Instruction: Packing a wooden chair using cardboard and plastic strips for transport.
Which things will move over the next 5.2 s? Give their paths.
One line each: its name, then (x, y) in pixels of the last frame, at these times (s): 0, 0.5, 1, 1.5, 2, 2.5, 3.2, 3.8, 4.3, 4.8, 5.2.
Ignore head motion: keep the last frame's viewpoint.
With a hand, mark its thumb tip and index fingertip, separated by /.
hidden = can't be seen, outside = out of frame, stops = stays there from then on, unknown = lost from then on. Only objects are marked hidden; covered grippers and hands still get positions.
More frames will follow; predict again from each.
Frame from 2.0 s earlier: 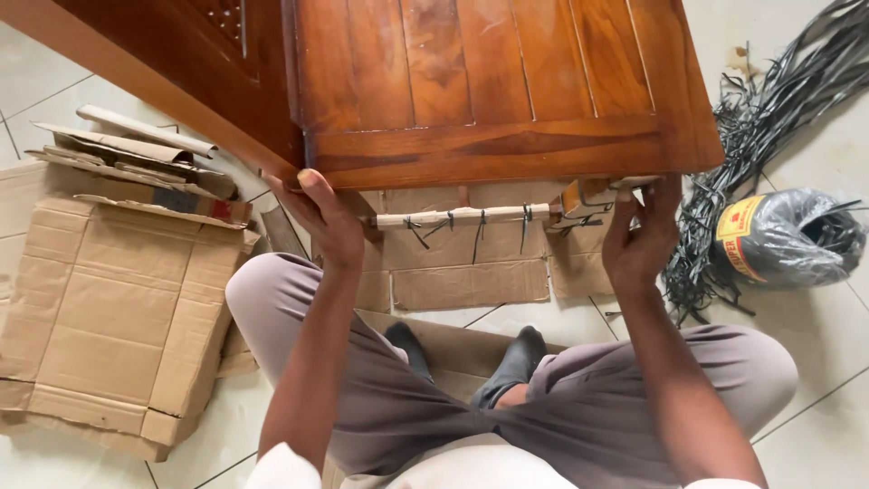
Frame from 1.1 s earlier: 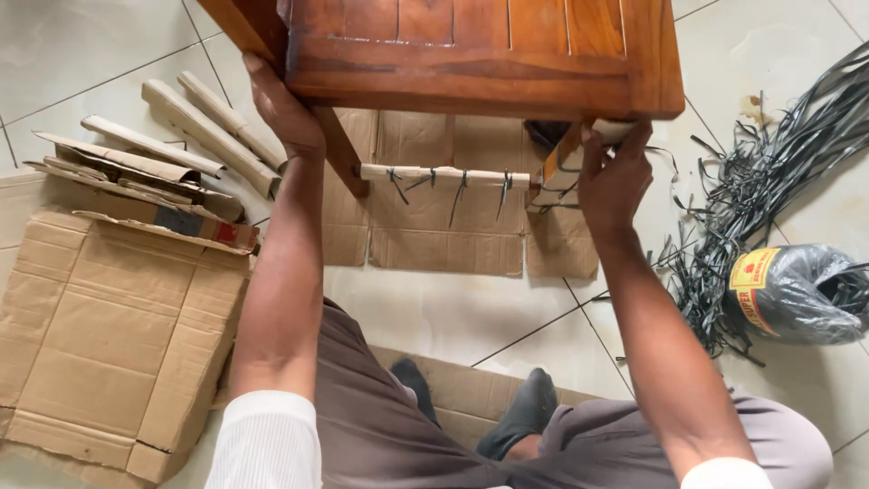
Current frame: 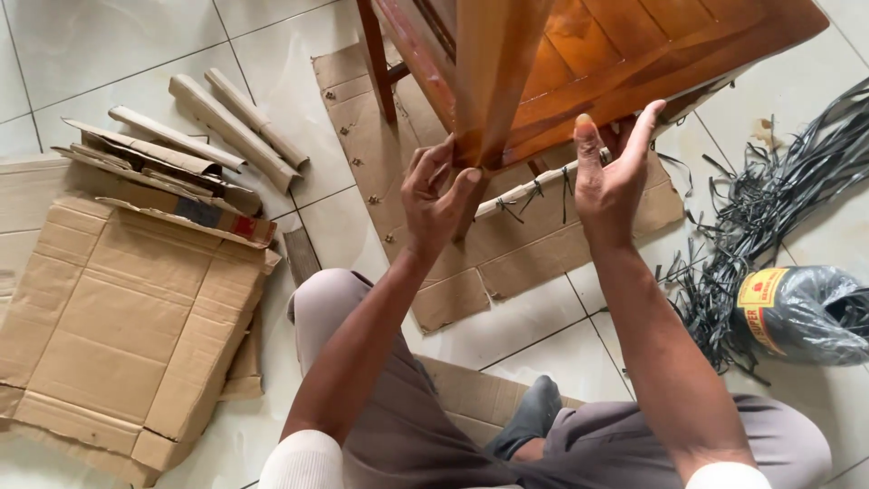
wooden chair: (557, 75) (541, 82) (522, 102) stops
flat cardboard mat with punched holes: (482, 204) (464, 193) (479, 194) stops
narrow cardboard strip with red and grey patch: (190, 217) (190, 217) (190, 217) (190, 217) (198, 230) (265, 215) (475, 268) (496, 211) (495, 202) (500, 220) (500, 224)
left hand: (474, 171)/(456, 135) (470, 162)/(477, 137) (462, 195)/(470, 170) (355, 202)/(357, 197) (275, 264)/(268, 258) (314, 195)/(322, 203) (488, 245)/(495, 228) (489, 206)/(474, 160) (530, 199)/(505, 168) (542, 216)/(512, 189) (540, 226)/(499, 185)
right hand: (592, 142)/(657, 113) (628, 96)/(690, 68) (539, 219)/(553, 202) (467, 350)/(472, 317) (472, 343)/(475, 314) (469, 343)/(472, 312) (515, 262)/(534, 206) (496, 215)/(519, 177) (500, 217)/(507, 193) (511, 236)/(520, 218) (533, 280)/(545, 248)

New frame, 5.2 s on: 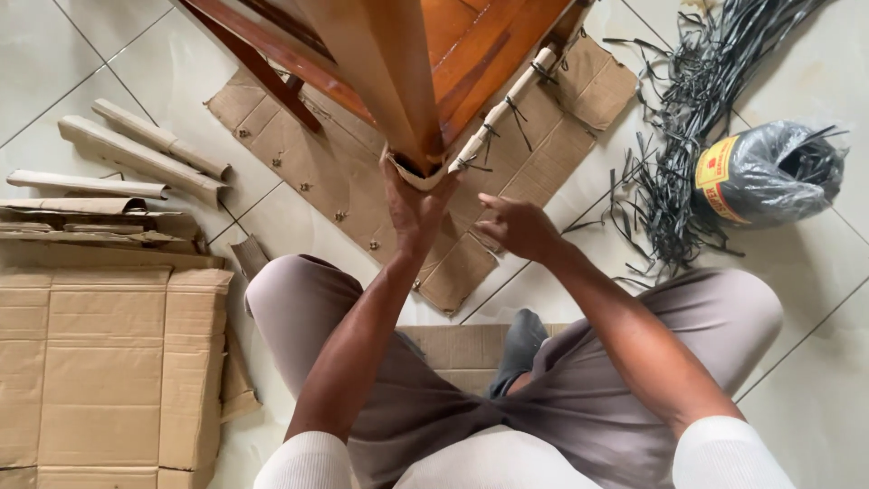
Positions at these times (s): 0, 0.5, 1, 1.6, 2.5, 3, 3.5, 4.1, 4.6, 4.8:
narrow cardboard strip with red and grey patch: (418, 183) (425, 186) (425, 186) (425, 186) (427, 184) (430, 183) (432, 194) (424, 196) (417, 190) (419, 188)
black plastic tie strip: (584, 225) (584, 225) (584, 227) (513, 248) (508, 179) (452, 257) (443, 241) (361, 165) (363, 195) (367, 209)
left hand: (458, 174)/(408, 144) (482, 239)/(479, 245) (497, 269)/(485, 249) (508, 236)/(517, 220) (446, 191)/(394, 156) (457, 179)/(426, 154) (438, 197)/(429, 141) (395, 153)/(403, 149) (384, 179)/(387, 176) (394, 195)/(397, 188)
right hand: (477, 229)/(481, 194) (562, 253)/(572, 239) (589, 248)/(590, 232) (517, 236)/(515, 241) (549, 161)/(556, 170) (454, 179)/(449, 158) (430, 191)/(433, 164) (419, 190)/(431, 160) (413, 184)/(425, 145) (413, 183)/(425, 154)

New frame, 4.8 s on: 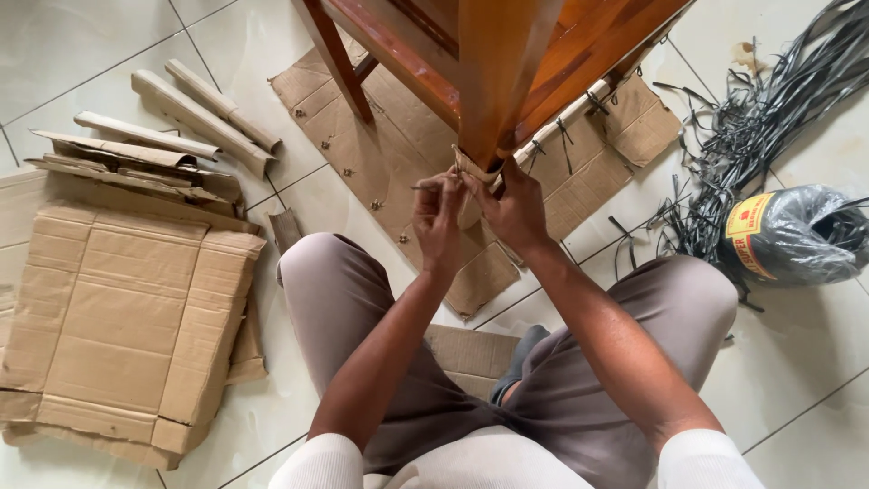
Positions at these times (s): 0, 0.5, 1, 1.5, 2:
black plastic tie strip: (440, 179) (470, 204) (478, 197) stops
left hand: (443, 185)/(447, 179) (481, 215)/(480, 204) (482, 210)/(481, 206) (491, 228)/(483, 222) (473, 219)/(463, 195)
right hand: (467, 175)/(483, 150) (468, 179)/(494, 154) (496, 196)/(494, 188) (483, 194)/(486, 191) (480, 198)/(475, 202)

